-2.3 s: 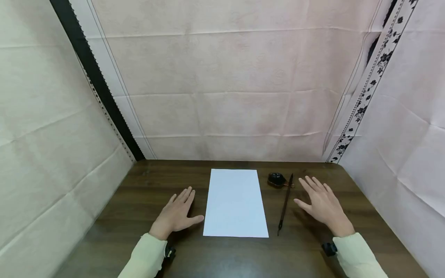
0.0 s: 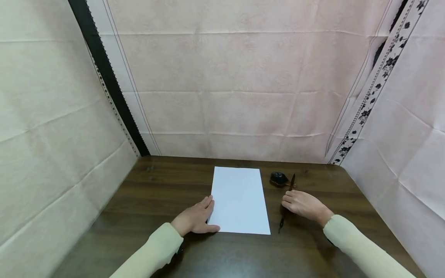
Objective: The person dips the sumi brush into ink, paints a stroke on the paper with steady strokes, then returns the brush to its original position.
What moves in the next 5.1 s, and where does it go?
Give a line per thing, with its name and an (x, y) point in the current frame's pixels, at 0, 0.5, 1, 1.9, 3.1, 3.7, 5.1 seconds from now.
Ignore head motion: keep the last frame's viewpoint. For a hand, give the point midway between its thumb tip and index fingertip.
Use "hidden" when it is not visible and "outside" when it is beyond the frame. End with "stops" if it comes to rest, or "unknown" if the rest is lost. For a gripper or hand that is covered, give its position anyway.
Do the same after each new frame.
dark sumi calligraphy brush: hidden hidden (288, 197) (299, 162) (305, 143) (299, 152) (296, 157)

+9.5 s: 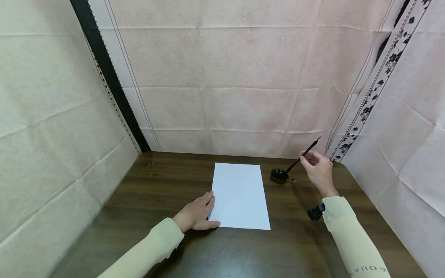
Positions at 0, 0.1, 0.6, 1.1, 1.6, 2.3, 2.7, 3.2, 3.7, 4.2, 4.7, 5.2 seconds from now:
dark sumi calligraphy brush: (302, 156) (302, 156) (300, 154) (298, 156) (299, 155) (298, 155) (299, 155) (303, 147) (301, 135) (277, 132) (253, 138) (237, 150)
right hand: (299, 155) (299, 155) (297, 154) (295, 156) (296, 154) (294, 155) (296, 154) (300, 147) (298, 135) (274, 132) (250, 138) (234, 150)

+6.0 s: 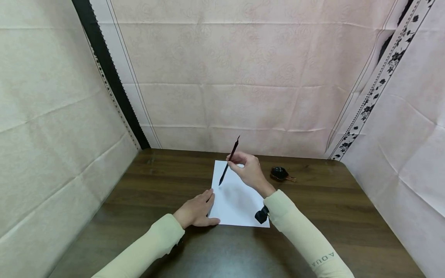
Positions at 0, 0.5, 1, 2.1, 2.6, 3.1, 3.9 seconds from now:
dark sumi calligraphy brush: (229, 161) (226, 166) (226, 167) (235, 166) (243, 166) (252, 166) hidden
right hand: (226, 161) (223, 165) (222, 167) (231, 167) (239, 167) (248, 166) unknown

